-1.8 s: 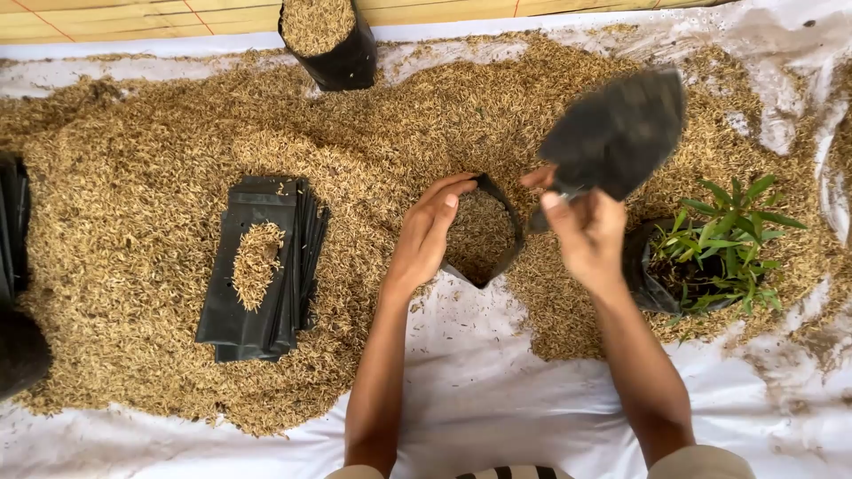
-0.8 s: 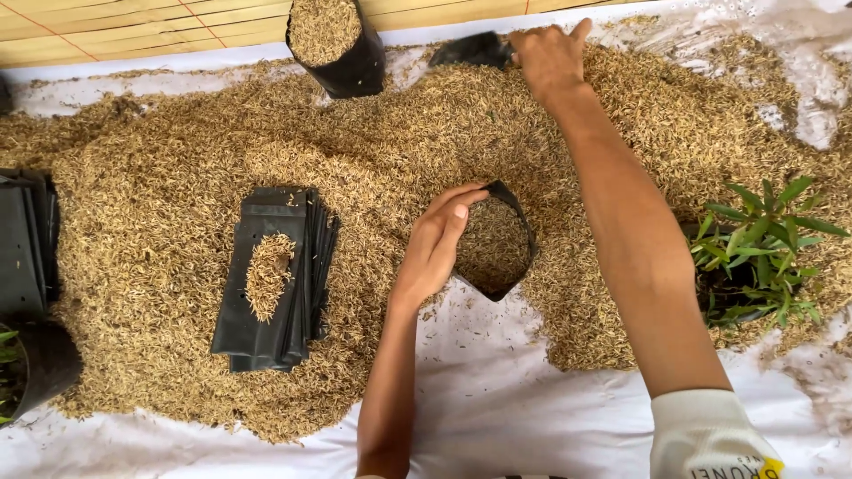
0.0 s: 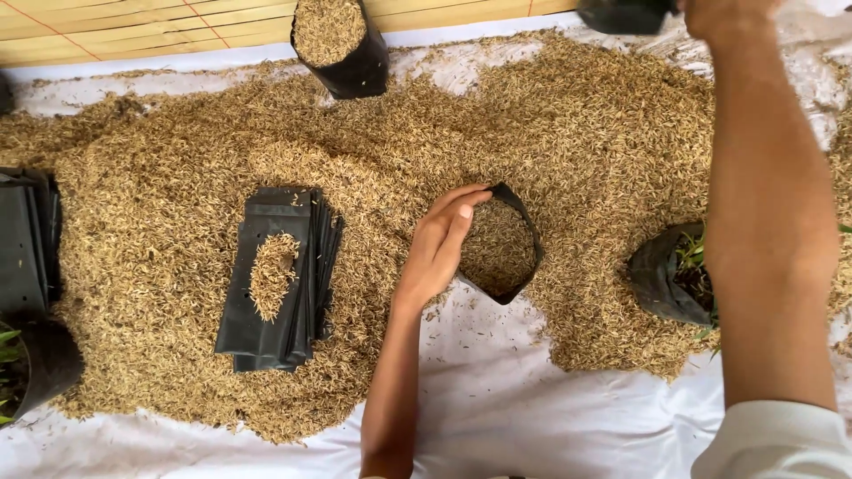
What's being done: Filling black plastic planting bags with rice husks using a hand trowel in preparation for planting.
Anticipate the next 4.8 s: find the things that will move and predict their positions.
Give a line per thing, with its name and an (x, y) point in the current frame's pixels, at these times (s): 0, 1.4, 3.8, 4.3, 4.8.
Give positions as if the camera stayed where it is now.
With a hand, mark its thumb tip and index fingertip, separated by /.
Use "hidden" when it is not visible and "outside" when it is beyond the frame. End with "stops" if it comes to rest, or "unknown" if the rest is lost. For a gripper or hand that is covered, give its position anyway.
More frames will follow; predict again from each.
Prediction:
black hand trowel: (636, 13) (466, 78) hidden (526, 34) (542, 49)
left hand: (467, 210)/(490, 208) (473, 212)/(493, 200) (474, 209)/(490, 228) (473, 209)/(493, 201) (474, 211)/(493, 200)
right hand: (699, 11)/(716, 18) (501, 91)/(486, 86) unknown

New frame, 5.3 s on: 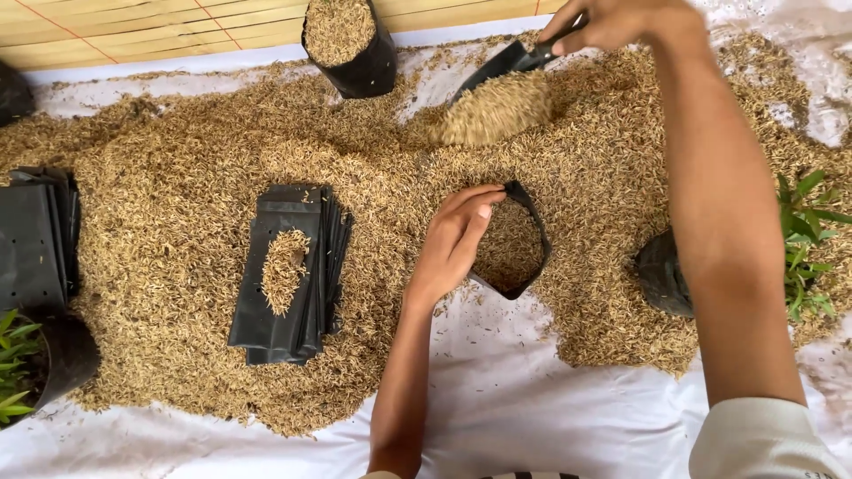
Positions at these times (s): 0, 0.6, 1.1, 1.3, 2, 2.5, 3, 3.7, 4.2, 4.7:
black hand trowel: (513, 69) (460, 62) (433, 99) (417, 107) (441, 107) (527, 70) (577, 173) (655, 221) (590, 191) (581, 185)
left hand: (487, 209)/(505, 204) (487, 206)/(505, 197) (488, 206)/(506, 194) (484, 203)/(498, 188) (464, 206)/(470, 172) (531, 308)/(446, 226) (531, 283)/(446, 214) (525, 284)/(444, 216) (511, 297)/(451, 210) (446, 205)/(472, 178)
right hand: (552, 50)/(536, 42) (500, 62)/(498, 54) (469, 93)/(461, 89) (455, 103)/(442, 98) (471, 111)/(470, 99) (546, 72)/(579, 78) (612, 166)/(623, 161) (674, 221)/(721, 238) (607, 218)/(634, 210) (594, 195)/(624, 191)

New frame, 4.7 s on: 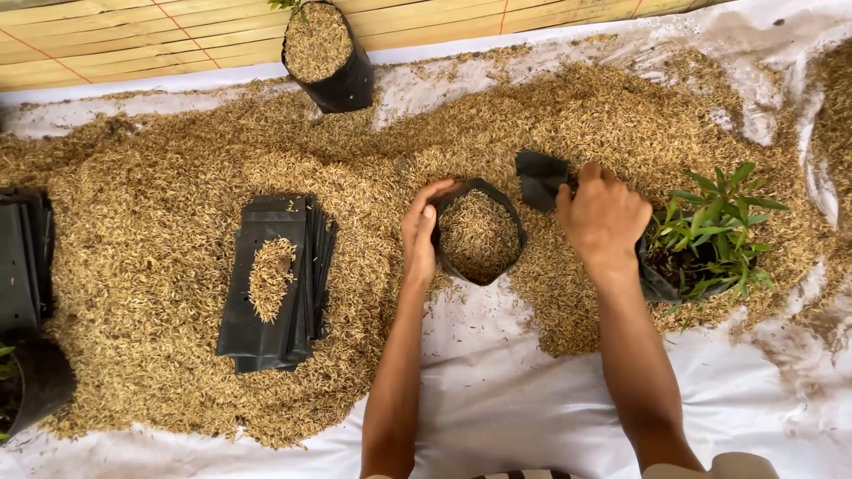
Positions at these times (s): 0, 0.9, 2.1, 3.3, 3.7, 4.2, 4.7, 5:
black hand trowel: (550, 182) (565, 169) (518, 220) (531, 184) (542, 177) (530, 217) (554, 160) (590, 161)
left hand: (427, 204)/(451, 179) (448, 204)/(443, 193) (437, 209)/(442, 198) (440, 206)/(440, 200) (439, 206)/(438, 199) (437, 204)/(437, 198) (436, 206)/(439, 199) (438, 211)/(460, 203)
right hand: (562, 191)/(587, 186) (585, 186)/(602, 181) (558, 213)/(571, 195) (544, 198)/(549, 191) (559, 193)/(562, 188) (565, 226)/(565, 211) (579, 195)/(574, 176) (555, 181)/(559, 164)

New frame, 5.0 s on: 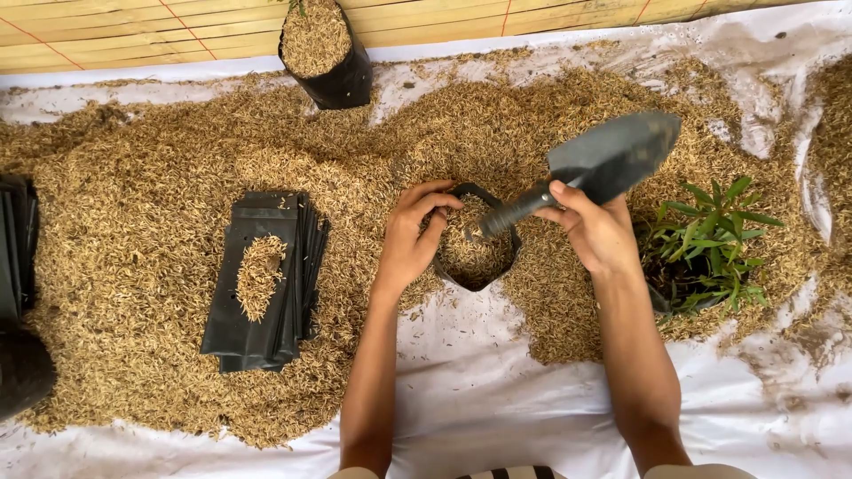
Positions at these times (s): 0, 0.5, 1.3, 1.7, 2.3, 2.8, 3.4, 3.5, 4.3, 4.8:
black hand trowel: (592, 169) (586, 177) (583, 189) (560, 187) (559, 192) (585, 190) (595, 196) (582, 197) (535, 224) (561, 235)
left hand: (436, 213)/(458, 206) (443, 205)/(460, 188) (446, 205)/(460, 190) (446, 202)/(461, 190) (442, 199)/(470, 198) (442, 199)/(465, 200) (437, 208)/(442, 201) (437, 207)/(440, 199) (433, 207)/(439, 194) (433, 205)/(439, 191)
right hand: (556, 188)/(560, 170) (558, 181)/(557, 178) (548, 189)/(549, 181) (528, 190)/(527, 193) (535, 197)/(533, 211) (561, 198)/(558, 188) (559, 190)/(558, 181) (552, 189)/(554, 182) (511, 216)/(512, 220) (526, 230)/(525, 235)

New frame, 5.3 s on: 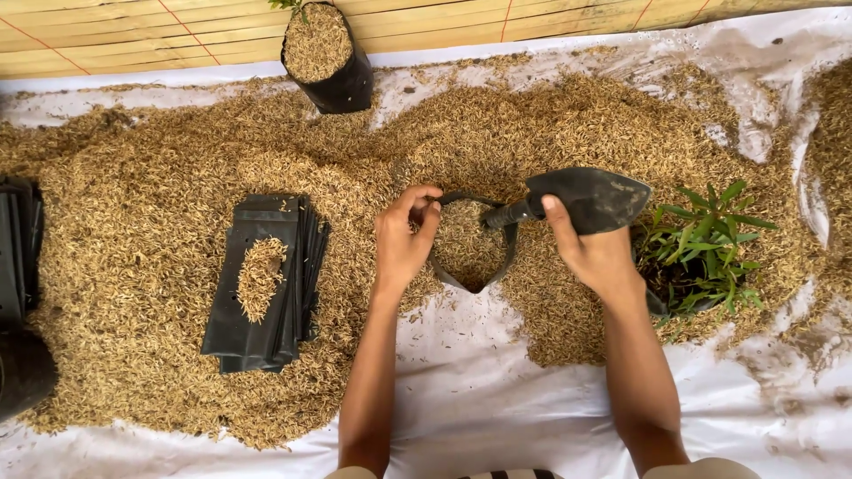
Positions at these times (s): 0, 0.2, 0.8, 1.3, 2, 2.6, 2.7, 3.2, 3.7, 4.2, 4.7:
black hand trowel: (574, 202) (556, 210) (552, 191) (545, 187) (553, 192) (582, 186) (592, 184) (602, 179) (601, 172) (559, 156) (562, 174)
left hand: (433, 208)/(439, 193) (433, 208)/(439, 193) (431, 208)/(437, 192) (429, 208)/(435, 191) (430, 208)/(436, 191) (431, 208)/(437, 192) (432, 208)/(437, 192) (434, 210)/(443, 198) (445, 216)/(461, 200) stops
right hand: (544, 195)/(545, 191) (532, 199)/(534, 200) (537, 188)/(528, 184) (520, 188)/(520, 183) (518, 195)/(521, 194) (559, 194)/(553, 194) (568, 190)/(561, 190) (584, 184)/(580, 165) (577, 181)/(573, 165) (546, 201)/(549, 181) (571, 221)/(580, 199)

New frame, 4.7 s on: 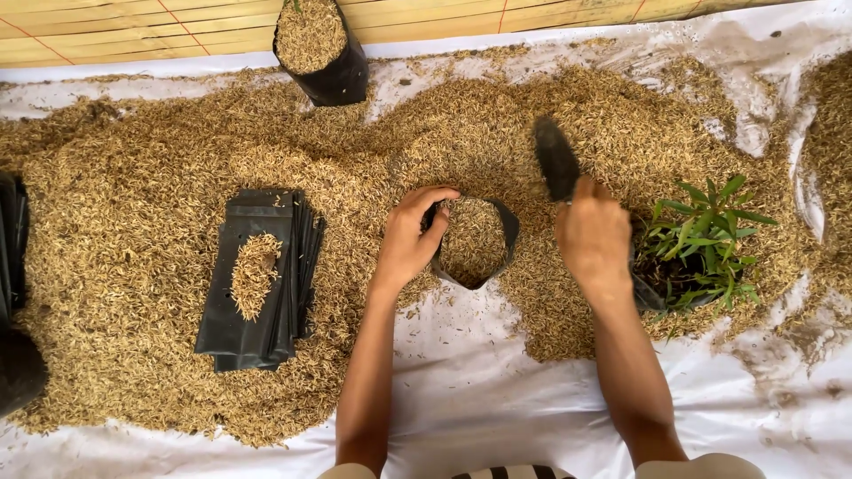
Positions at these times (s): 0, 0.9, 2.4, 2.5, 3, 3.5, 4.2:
black hand trowel: (560, 168) (543, 188) (524, 227) (509, 231) (552, 191) (510, 173) (514, 184)
left hand: (443, 212)/(458, 195) (430, 209)/(440, 188) (408, 198)/(440, 171) (403, 196)/(442, 173) (403, 192)/(447, 175) (397, 193)/(447, 176) (396, 194)/(445, 177)
right hand: (570, 215)/(579, 193) (557, 215)/(562, 203) (564, 246)/(560, 220) (553, 251)/(546, 227) (584, 232)/(595, 210) (527, 205)/(534, 192) (538, 214)/(536, 197)

